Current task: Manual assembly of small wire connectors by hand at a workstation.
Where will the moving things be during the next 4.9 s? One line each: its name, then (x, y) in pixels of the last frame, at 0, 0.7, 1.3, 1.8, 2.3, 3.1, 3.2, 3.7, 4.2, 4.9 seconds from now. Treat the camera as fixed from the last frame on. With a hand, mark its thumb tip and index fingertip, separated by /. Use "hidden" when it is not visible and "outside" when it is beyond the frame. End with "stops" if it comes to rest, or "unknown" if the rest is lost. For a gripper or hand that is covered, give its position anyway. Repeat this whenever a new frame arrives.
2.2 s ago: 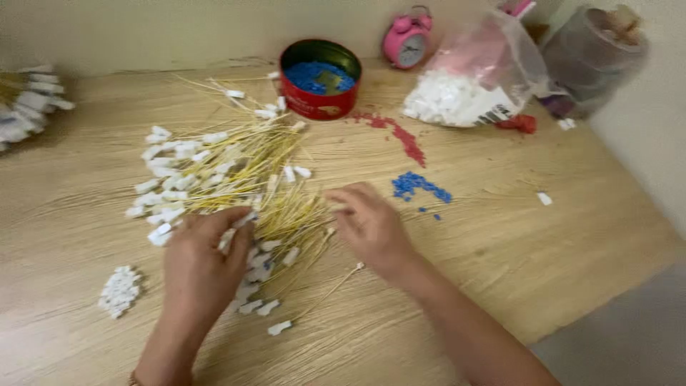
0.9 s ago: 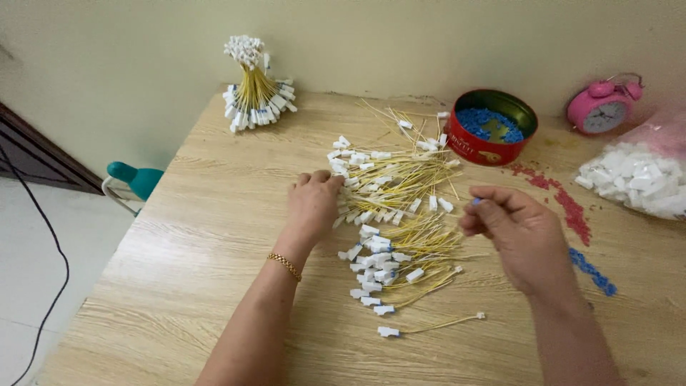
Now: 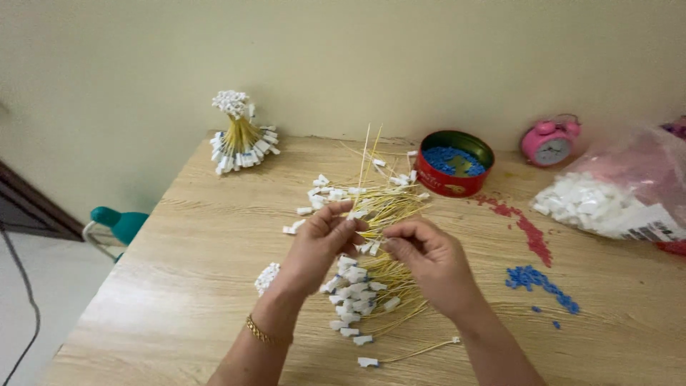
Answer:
yellow wire with white connector: (360, 188) (397, 203) (396, 217) (370, 252) hidden hidden hidden hidden hidden hidden
yellow wire with white connector: hidden hidden hidden hidden hidden (307, 214) (319, 188) (399, 205) (395, 208) (385, 283)
small blue clip: (383, 237) (384, 229) (376, 233) (369, 252) hidden hidden hidden hidden hidden hidden
small blue clip: hidden hidden hidden hidden hidden (430, 241) (402, 236) (387, 234) hidden hidden
left hand: (351, 221)/(356, 210) (383, 242)/(395, 233) (375, 241)/(390, 238) (364, 255)/(367, 245) (292, 228)/(296, 215) (309, 220)/(310, 216) (323, 221)/(324, 220) (387, 249)/(389, 236) (389, 245)/(393, 233) (381, 289)/(377, 284)
right hand: (391, 244)/(386, 237) (389, 232)/(382, 229) (385, 244)/(378, 230) (493, 277)/(495, 266) (513, 282)/(517, 277) (436, 249)/(435, 240) (407, 250)/(405, 240) (391, 240)/(389, 235) (393, 240)/(386, 228) (522, 254)/(516, 239)

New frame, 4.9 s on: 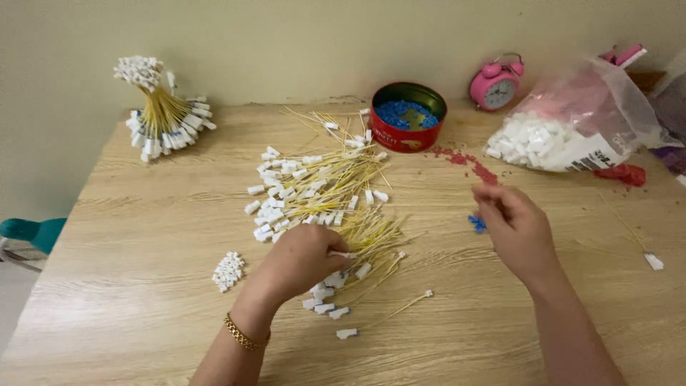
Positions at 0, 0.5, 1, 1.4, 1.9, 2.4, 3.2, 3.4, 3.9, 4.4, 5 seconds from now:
yellow wire with white connector: hidden hidden hidden hidden (267, 155) (378, 163) (370, 171) (369, 168) (348, 240) hidden hidden
left hand: (348, 261)/(344, 256) (265, 214)/(260, 200) (260, 218)/(261, 201) (248, 188)/(251, 182) (267, 172)/(271, 159) (352, 208)/(359, 190) (352, 206)/(355, 187) (351, 203)/(352, 187) (356, 249)/(352, 244) (286, 220)/(283, 214) (276, 230)/(278, 216)
right hand: (482, 203)/(475, 188) (513, 242)/(513, 235) (503, 247)/(505, 245) (496, 228)/(495, 220) (382, 201)/(372, 194) (375, 200)/(370, 189) (362, 207)/(351, 188) (358, 205)/(346, 189) (506, 229)/(507, 223) (488, 236)/(491, 232) (492, 222)/(496, 219)

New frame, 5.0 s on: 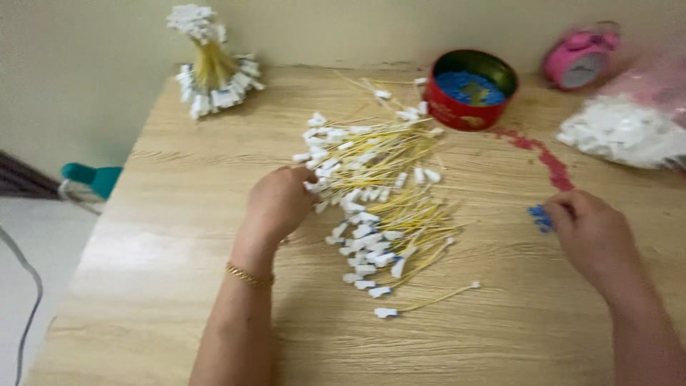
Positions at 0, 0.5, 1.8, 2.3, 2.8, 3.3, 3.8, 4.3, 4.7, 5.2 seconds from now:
yellow wire with white connector: hidden (313, 185) (390, 139) (377, 170) (375, 208) hidden hidden hidden hidden hidden
yellow wire with white connector: hidden hidden hidden hidden hidden hidden hidden (363, 167) (381, 160) (380, 159)
small blue clip: hidden (437, 166) (383, 157) hidden hidden hidden hidden hidden hidden hidden
small blue clip: hidden hidden hidden hidden hidden hidden hidden (386, 187) (376, 178) (371, 179)
left hand: (310, 197)/(313, 183) (309, 202)/(304, 191) (380, 176)/(383, 163) (370, 173)/(375, 165) (366, 226)/(363, 204) (312, 170)/(311, 159) (322, 163)/(323, 157) (366, 182)/(367, 168) (377, 195)/(378, 182) (375, 196)/(374, 182)
right hand: (544, 212)/(549, 209) (441, 169)/(439, 160) (388, 167)/(379, 155) (392, 181)/(379, 161) (578, 247)/(581, 235) (560, 251)/(566, 248) (548, 221)/(538, 224) (394, 187)/(389, 188) (379, 184)/(380, 180) (375, 187)/(370, 176)

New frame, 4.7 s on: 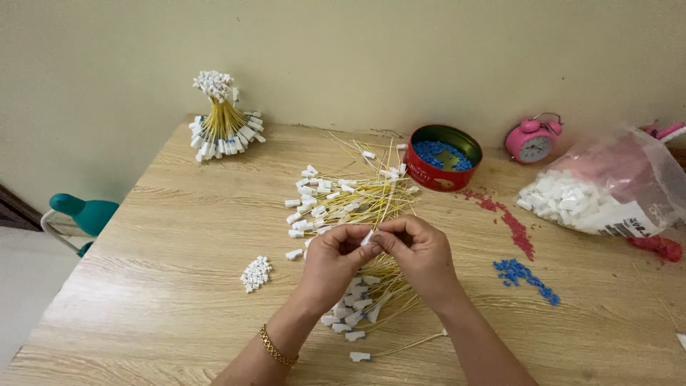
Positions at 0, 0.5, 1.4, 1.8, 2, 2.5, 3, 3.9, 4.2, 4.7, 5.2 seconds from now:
yellow wire with white connector: (379, 214) (379, 214) (364, 271) hidden hidden hidden hidden hidden hidden hidden hidden
yellow wire with white connector: hidden hidden hidden hidden hidden (367, 210) (391, 221) (368, 240) (361, 265) hidden hidden
left hand: (375, 246)/(376, 234) (373, 246)/(372, 233) (365, 287)/(363, 266) (353, 194)/(361, 186) (354, 193)/(357, 192) (366, 218)/(367, 213) (375, 256)/(378, 244) (358, 249)/(364, 238) (355, 267)/(358, 258) (323, 234)/(333, 224) (331, 239)/(339, 230)
right hand: (377, 236)/(378, 233) (374, 238)/(371, 228) (505, 233)/(499, 223) (524, 269)/(522, 262) (508, 284)/(511, 282) (498, 265)/(501, 266) (381, 244)/(379, 240) (381, 252)/(369, 244) (396, 243)/(388, 231) (376, 302)/(376, 272) (387, 345)/(371, 252)

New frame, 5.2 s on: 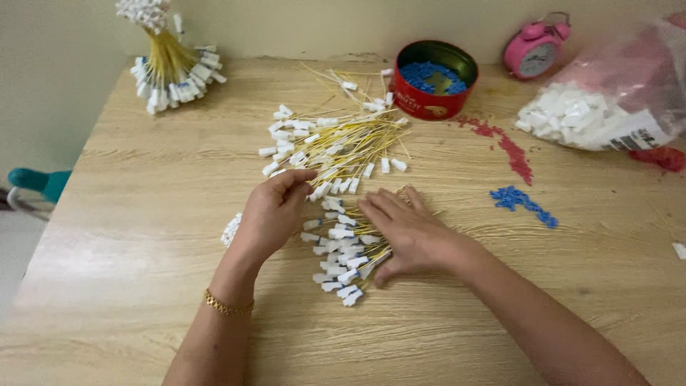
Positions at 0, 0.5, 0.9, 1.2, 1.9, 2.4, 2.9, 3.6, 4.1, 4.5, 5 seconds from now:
bunch of yellow wires with blue-clipped white connectors: (359, 249) (380, 254) (453, 236) (644, 197) (620, 221) stops
yellow wire with white connector: hidden hidden hidden hidden hidden hidden hidden (268, 182) (276, 183) (317, 186) (362, 175)
left hand: (308, 189)/(316, 178) (310, 194)/(313, 181) (302, 197)/(306, 184) (300, 191)/(301, 179) (305, 193)/(299, 182) (276, 188)/(273, 186) (276, 206)/(271, 200) (275, 178)/(269, 178) (285, 180)/(279, 175) (317, 191)/(314, 186) (336, 204)/(342, 197)
right hand: (376, 290)/(354, 199) (395, 251)/(390, 239) (477, 259)/(460, 222) (636, 229)/(670, 197) (510, 200)/(520, 176) (518, 205)/(524, 187) (529, 198)/(529, 190) (484, 198)/(487, 194) (510, 204)/(512, 188) (459, 198)/(458, 191) (406, 196)/(409, 192)

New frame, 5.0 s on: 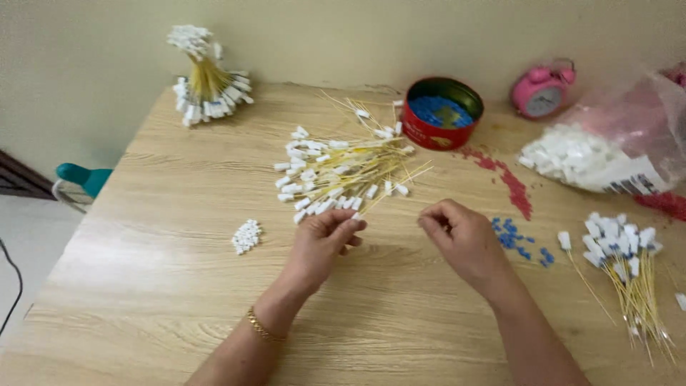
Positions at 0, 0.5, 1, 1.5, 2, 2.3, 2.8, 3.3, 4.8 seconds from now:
yellow wire with white connector: (381, 197) (369, 210) (364, 216) (375, 224) (365, 282) stops
yellow wire with white connector: hidden hidden hidden hidden hidden hidden (330, 184) (381, 195) (367, 212)
small blue clip: hidden (365, 218) (365, 226) (365, 233) (351, 277) stops
small blue clip: hidden hidden hidden hidden hidden hidden hidden (370, 207) (359, 218)
left hand: (354, 222)/(360, 217) (361, 229)/(368, 221) (357, 233)/(364, 221) (361, 235)/(368, 227) (293, 201)/(290, 188) (302, 194)/(294, 190) (325, 195)/(323, 191) (366, 220)/(368, 213) (358, 227)/(358, 215)
right hand: (422, 221)/(425, 218) (367, 220)/(364, 217) (365, 229)/(358, 220) (376, 236)/(368, 227) (501, 226)/(500, 216) (495, 229)/(496, 221) (464, 224)/(467, 219) (375, 213)/(376, 206) (394, 213)/(381, 205)

